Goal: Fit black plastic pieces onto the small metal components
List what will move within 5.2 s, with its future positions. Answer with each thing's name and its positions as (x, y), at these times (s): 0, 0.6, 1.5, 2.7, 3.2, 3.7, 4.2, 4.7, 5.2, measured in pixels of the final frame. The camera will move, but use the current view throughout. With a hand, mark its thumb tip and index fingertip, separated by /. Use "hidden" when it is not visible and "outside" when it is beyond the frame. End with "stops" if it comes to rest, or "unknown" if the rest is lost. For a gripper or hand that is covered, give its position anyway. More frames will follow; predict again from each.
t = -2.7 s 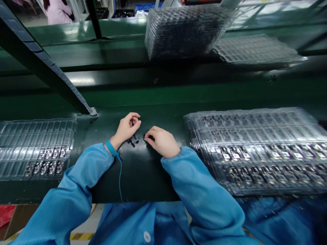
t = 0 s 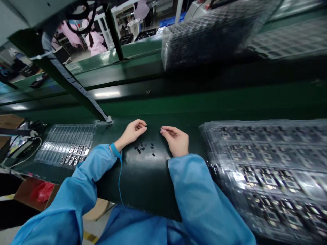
small metal component: (148, 93) (148, 93) (139, 90) (154, 133) (154, 134) (154, 133) (153, 130) (156, 131) outside
small black plastic piece: (161, 129) (162, 127) (163, 127) (157, 132) (156, 133) (156, 132) hidden hidden hidden
left hand: (146, 128)/(145, 126) (138, 99)/(136, 98) (139, 98)/(137, 94) (153, 137)/(153, 134) (154, 137)/(154, 134) (153, 135)/(153, 133) (153, 132)/(152, 131) (136, 119)/(136, 119) (139, 123)/(140, 122)
right hand: (161, 129)/(161, 127) (163, 129)/(162, 127) (164, 128)/(164, 126) (155, 133)/(160, 129) (153, 136)/(156, 130) (155, 134)/(158, 129) (152, 135)/(153, 135) (155, 136)/(157, 138) outside

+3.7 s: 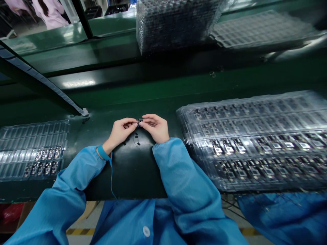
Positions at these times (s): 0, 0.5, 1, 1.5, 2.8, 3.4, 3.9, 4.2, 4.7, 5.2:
small metal component: (139, 122) (137, 118) (140, 120) (282, 138) hidden hidden hidden hidden hidden hidden
small black plastic piece: hidden hidden hidden hidden (138, 136) (135, 130) (143, 121) (144, 119) stops
left hand: (137, 125)/(138, 122) (138, 121)/(136, 120) (118, 109)/(118, 108) (122, 112)/(122, 112) (122, 111)/(123, 112) (123, 112)/(124, 113) stops
right hand: (140, 123)/(142, 117) (137, 124)/(138, 124) (141, 125)/(142, 127) (275, 144)/(290, 154) (140, 138)/(140, 135) (135, 130)/(136, 130) (143, 119)/(147, 117) (144, 118)/(147, 118) (142, 118)/(145, 116) (140, 119)/(143, 118)

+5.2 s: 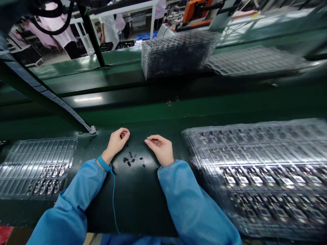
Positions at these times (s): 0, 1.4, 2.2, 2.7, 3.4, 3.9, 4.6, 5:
small metal component: (169, 103) (169, 103) (169, 103) (169, 103) (169, 103) (146, 105) (146, 120) (143, 141)
left hand: (129, 133)/(130, 133) (129, 133)/(130, 133) (129, 133)/(130, 133) (129, 133)/(129, 133) (132, 131)/(128, 133) (141, 106)/(135, 108) (133, 120)/(129, 119) (136, 143)/(133, 139)

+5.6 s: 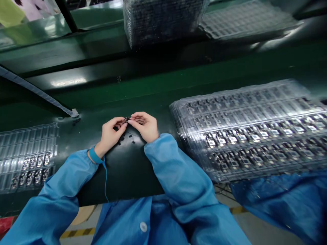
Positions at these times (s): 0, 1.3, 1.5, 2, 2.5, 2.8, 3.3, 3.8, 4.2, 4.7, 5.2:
small metal component: (126, 120) (126, 121) (137, 125) (215, 109) (199, 118) (200, 122) stops
small metal component: (119, 80) (119, 80) (119, 80) (119, 80) (119, 80) (119, 80) (119, 80) (119, 80) (87, 81) (114, 109) (123, 117)
small black plastic piece: hidden hidden hidden hidden hidden hidden hidden hidden hidden (129, 135) (131, 119)
left hand: (126, 124)/(126, 120) (127, 126)/(125, 118) (119, 121)/(119, 113) (123, 123)/(122, 119) (123, 124)/(124, 120) (124, 125)/(124, 120) (96, 106)/(95, 104) (90, 90)/(86, 88) (87, 86)/(86, 84) (115, 113)/(112, 108) (123, 122)/(121, 116)
right hand: (128, 121)/(131, 116) (127, 122)/(131, 116) (138, 124)/(143, 117) (213, 115)/(218, 108) (202, 117)/(203, 113) (212, 115)/(207, 112) (129, 137)/(126, 134) (125, 135)/(126, 135) (130, 130)/(128, 130) (130, 137)/(130, 138) (132, 121)/(131, 119)

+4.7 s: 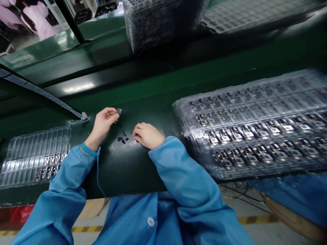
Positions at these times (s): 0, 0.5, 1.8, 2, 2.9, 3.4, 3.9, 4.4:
small metal component: (119, 111) (120, 118) (123, 125) (125, 124) (124, 123) (127, 115) (218, 102) (214, 118)
small black plastic piece: (133, 135) (134, 120) (131, 123) (132, 123) hidden hidden hidden hidden
left hand: (119, 114)/(117, 111) (127, 122)/(125, 117) (128, 128)/(129, 125) (130, 128)/(129, 124) (128, 126)/(126, 121) (124, 127)/(116, 115) (125, 127)/(121, 117) (125, 128)/(123, 118)
right hand: (134, 137)/(134, 138) (135, 122)/(134, 120) (129, 124)/(135, 122) (130, 124)/(136, 121) (129, 126)/(131, 123) (132, 115)/(134, 113) (223, 104)/(226, 104) (216, 118)/(220, 119)

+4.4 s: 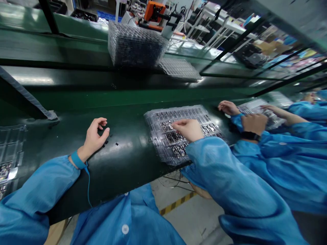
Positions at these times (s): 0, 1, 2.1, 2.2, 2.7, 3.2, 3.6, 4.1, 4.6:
small metal component: hidden (100, 86) (100, 86) (95, 86) (92, 112) (86, 116) (88, 117) (91, 116) (99, 116)
small black plastic piece: hidden hidden hidden hidden hidden hidden hidden (113, 132) (115, 120)
left hand: (108, 129)/(107, 120) (106, 124)/(106, 118) (105, 125)/(105, 119) (105, 125)/(106, 119) (94, 114)/(100, 116) (96, 113)/(98, 118) (98, 117)/(100, 117) (100, 118)/(102, 119) (105, 121)/(105, 121)
right hand: (172, 125)/(173, 126) (115, 93)/(115, 90) (106, 95)/(105, 90) (104, 93)/(102, 89) (96, 95)/(94, 93) (106, 131)/(105, 126) (118, 145)/(118, 148) (114, 132)/(116, 129) (115, 119)/(118, 117)

